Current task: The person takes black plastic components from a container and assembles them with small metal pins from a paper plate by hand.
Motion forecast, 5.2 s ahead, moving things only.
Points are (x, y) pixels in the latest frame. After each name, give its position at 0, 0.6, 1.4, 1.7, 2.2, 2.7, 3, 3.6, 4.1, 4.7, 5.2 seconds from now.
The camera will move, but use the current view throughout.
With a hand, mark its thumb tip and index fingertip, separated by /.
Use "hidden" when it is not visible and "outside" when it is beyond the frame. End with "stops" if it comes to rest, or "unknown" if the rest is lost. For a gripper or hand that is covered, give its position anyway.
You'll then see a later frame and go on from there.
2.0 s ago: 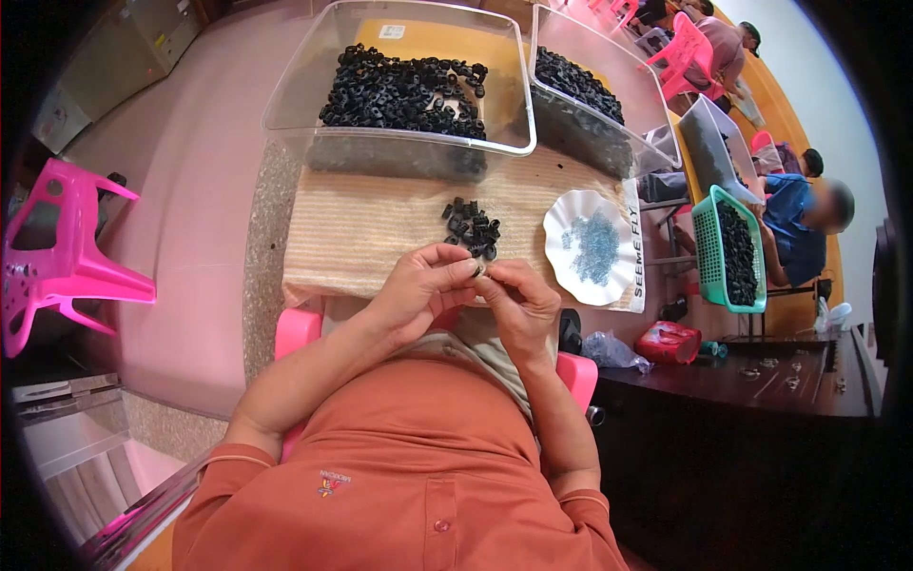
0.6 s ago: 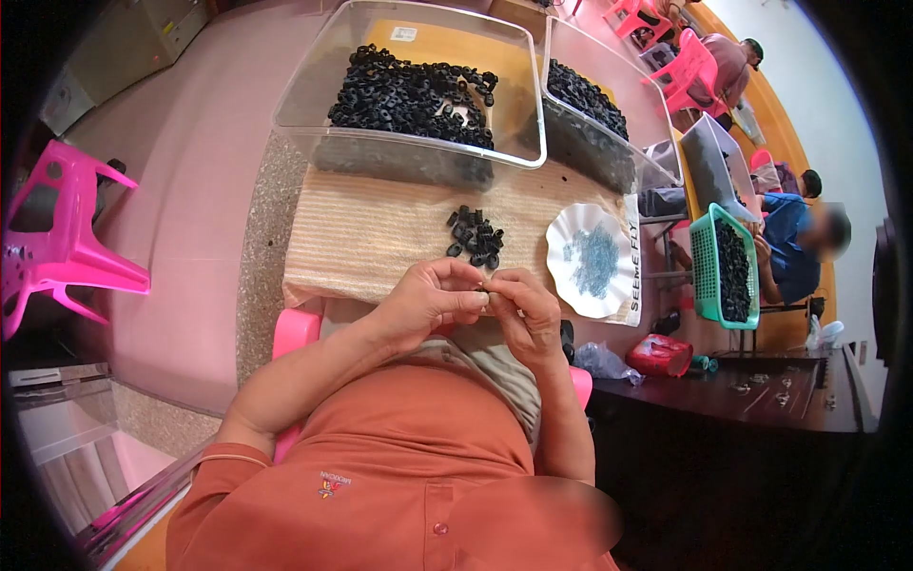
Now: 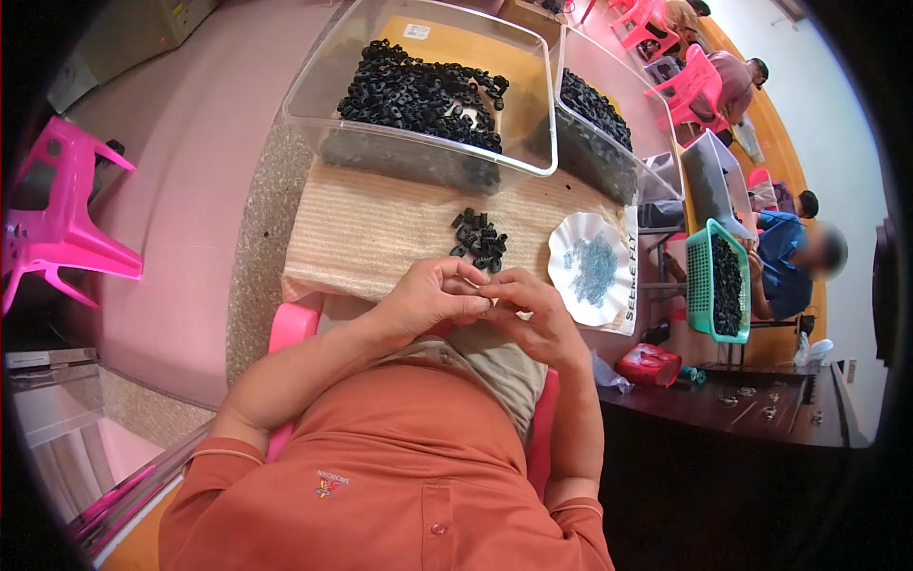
black plastic component: (489, 300) (480, 289) (480, 288) (480, 288) (477, 282) (477, 280) (478, 284) (476, 291) stops
small black plastic insert: hidden hidden hidden (493, 229) (504, 239) (487, 274) (485, 281) (483, 291) stops
right hand: (490, 314)/(486, 294) (497, 243)/(492, 228) (502, 234)/(497, 221) (498, 235)/(496, 226) (505, 247)/(508, 236) (491, 283)/(491, 268) (488, 291)/(488, 277) (488, 294)/(491, 286) (488, 297)/(486, 290) stops

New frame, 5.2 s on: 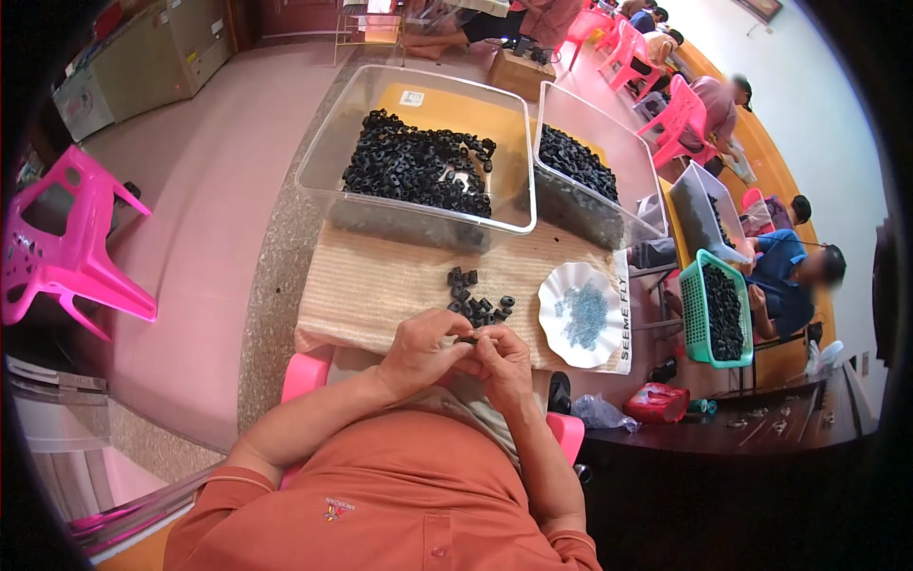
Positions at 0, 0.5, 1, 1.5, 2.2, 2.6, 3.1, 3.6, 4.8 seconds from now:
black plastic component: (465, 340) (474, 346) (474, 336) (475, 350) (485, 337) (560, 291) (605, 166) hidden hidden
left hand: (466, 345)/(464, 329) (468, 350)/(472, 338) (469, 354)/(474, 346) (471, 353)/(479, 341) (475, 354)/(477, 335) (475, 349)/(474, 336) (473, 349)/(471, 338) (465, 337)/(465, 324) (460, 319)/(461, 302)
right hand: (483, 340)/(475, 336) (483, 339)/(476, 341) (478, 344)/(477, 331) (484, 342)/(483, 336) (492, 336)/(486, 329) (558, 297)/(556, 284) (600, 170)/(604, 163) (528, 267)/(533, 255) (463, 333)/(464, 309)

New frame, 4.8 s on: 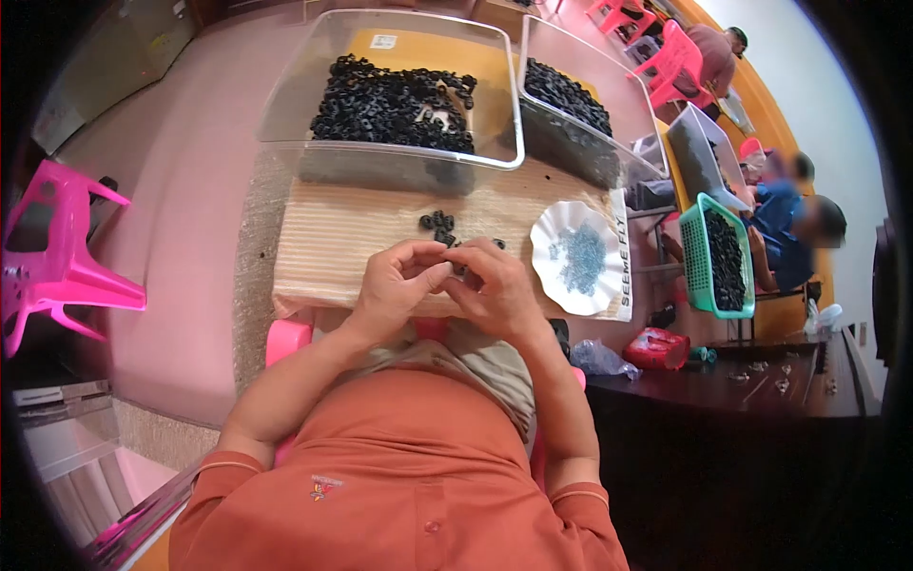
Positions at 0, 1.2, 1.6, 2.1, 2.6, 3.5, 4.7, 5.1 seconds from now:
black plastic component: (455, 266) (457, 288) (458, 289) (459, 284) (463, 296) (457, 286) (446, 266) (436, 257)
left hand: (443, 267)/(445, 249) (461, 297)/(459, 287) (460, 299)/(459, 290) (461, 295)/(463, 282) (461, 304)/(462, 273) (458, 295)/(453, 273) (447, 275)/(438, 256) (438, 265)/(432, 249)
right hand: (448, 283)/(448, 257) (564, 275)/(564, 269) (566, 272)/(563, 263) (566, 264)/(567, 256) (474, 297)/(475, 291) (477, 273)/(474, 258) (440, 231)/(447, 220) (443, 242)/(451, 229)

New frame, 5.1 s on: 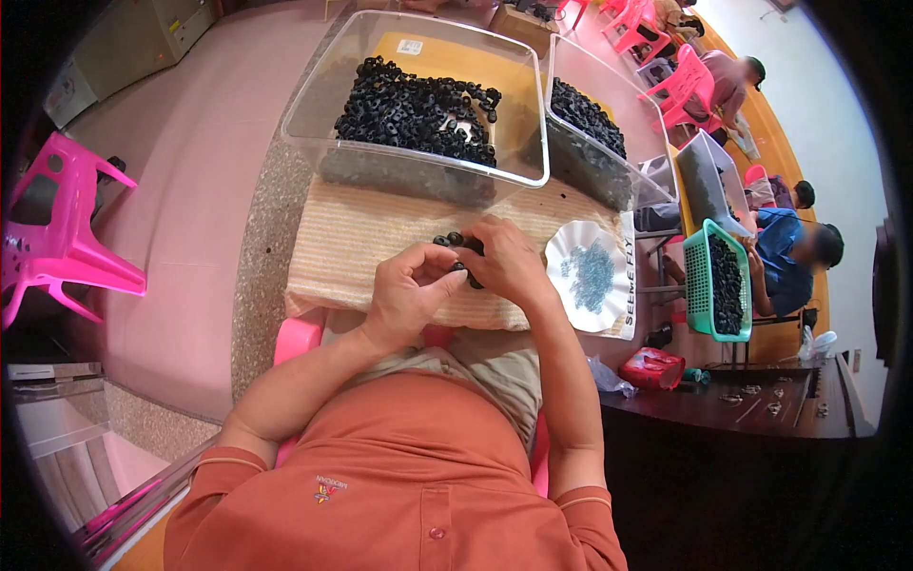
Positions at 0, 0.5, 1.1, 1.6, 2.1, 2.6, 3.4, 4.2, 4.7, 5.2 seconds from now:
right hand: (462, 253)/(471, 241) (476, 259)/(475, 247) (504, 263)/(505, 245) (497, 274)/(496, 261) (502, 255)/(501, 247) (521, 258)/(521, 248) (530, 254)/(524, 244) (471, 157)/(463, 160) (461, 160)/(450, 160) (448, 162)/(448, 158)

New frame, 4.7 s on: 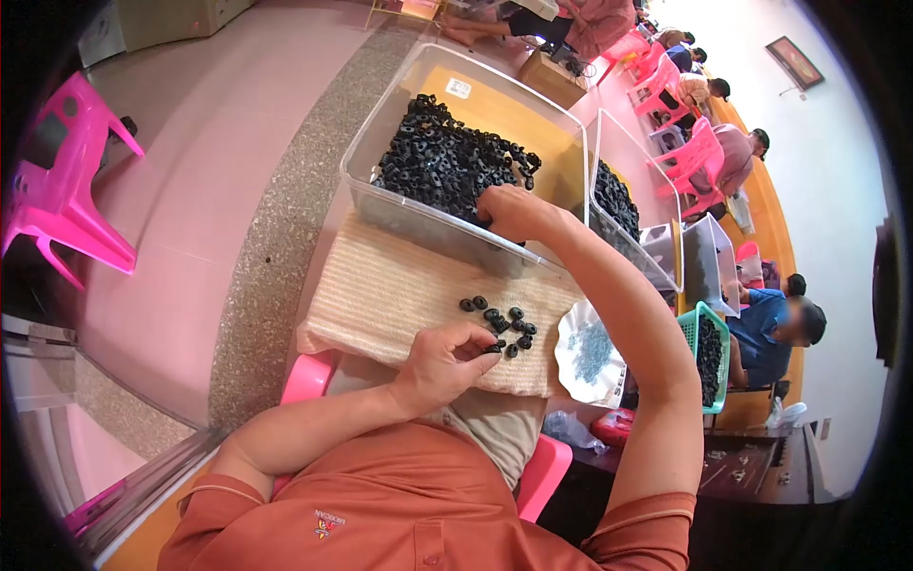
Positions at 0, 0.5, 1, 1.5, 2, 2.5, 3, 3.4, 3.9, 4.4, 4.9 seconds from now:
black plastic component: (494, 348) (494, 348) (494, 349) (494, 348) (497, 348) (497, 346) (496, 348) (500, 355) (497, 361) stops
small black plastic insert: hidden hidden hidden hidden hidden hidden (512, 340) (506, 351) (502, 361) (499, 368) (499, 368)
left hand: (495, 358)/(490, 342) (495, 357)/(491, 342) (494, 355)/(490, 342) (495, 356)/(491, 344) (496, 357)/(490, 341) (494, 357)/(490, 341) (492, 356)/(493, 345) (494, 364)/(495, 353) (489, 369)/(494, 354) stops
right hand: (499, 227)/(486, 222) (487, 226)/(485, 221) (485, 233)/(483, 226) (478, 237)/(476, 227) (498, 209)/(490, 198) (552, 267)/(555, 255) (535, 339)/(529, 329) (507, 360)/(510, 349) (504, 367)/(508, 356) (501, 373)/(500, 366) (506, 371)/(500, 362)

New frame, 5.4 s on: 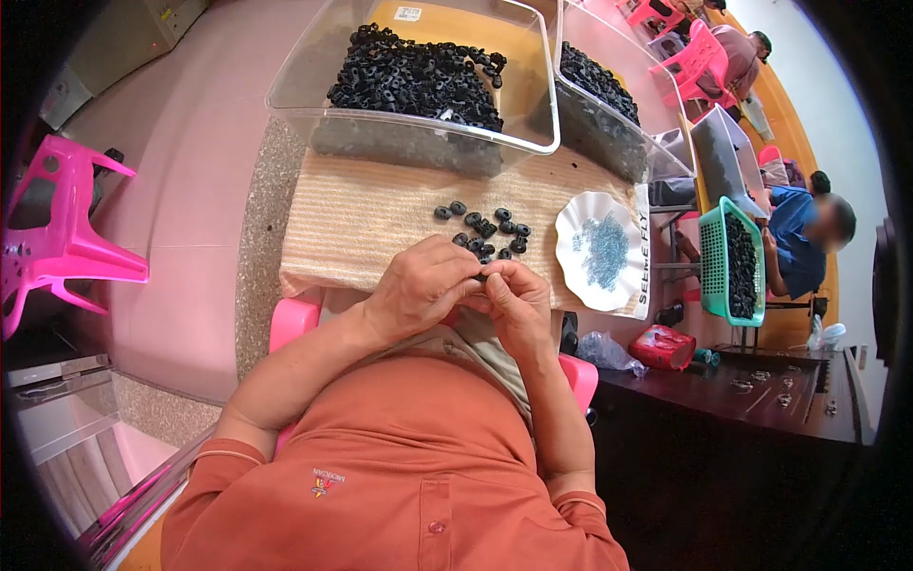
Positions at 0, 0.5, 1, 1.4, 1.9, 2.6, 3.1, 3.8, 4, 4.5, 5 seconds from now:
black plastic component: (479, 277) (483, 283) (477, 282) (480, 277) (557, 231) (636, 148) (626, 144) (625, 148) (624, 148) (619, 153) (608, 160)
right hand: (493, 277)/(483, 273) (489, 280)/(486, 260) (489, 275)/(486, 259) (487, 279)/(481, 264) (557, 241)/(557, 228) (628, 150)/(638, 140) (614, 146)/(627, 138) (616, 151)/(625, 143) (615, 151)/(624, 144) (615, 157)/(620, 150) (606, 165)/(608, 160)

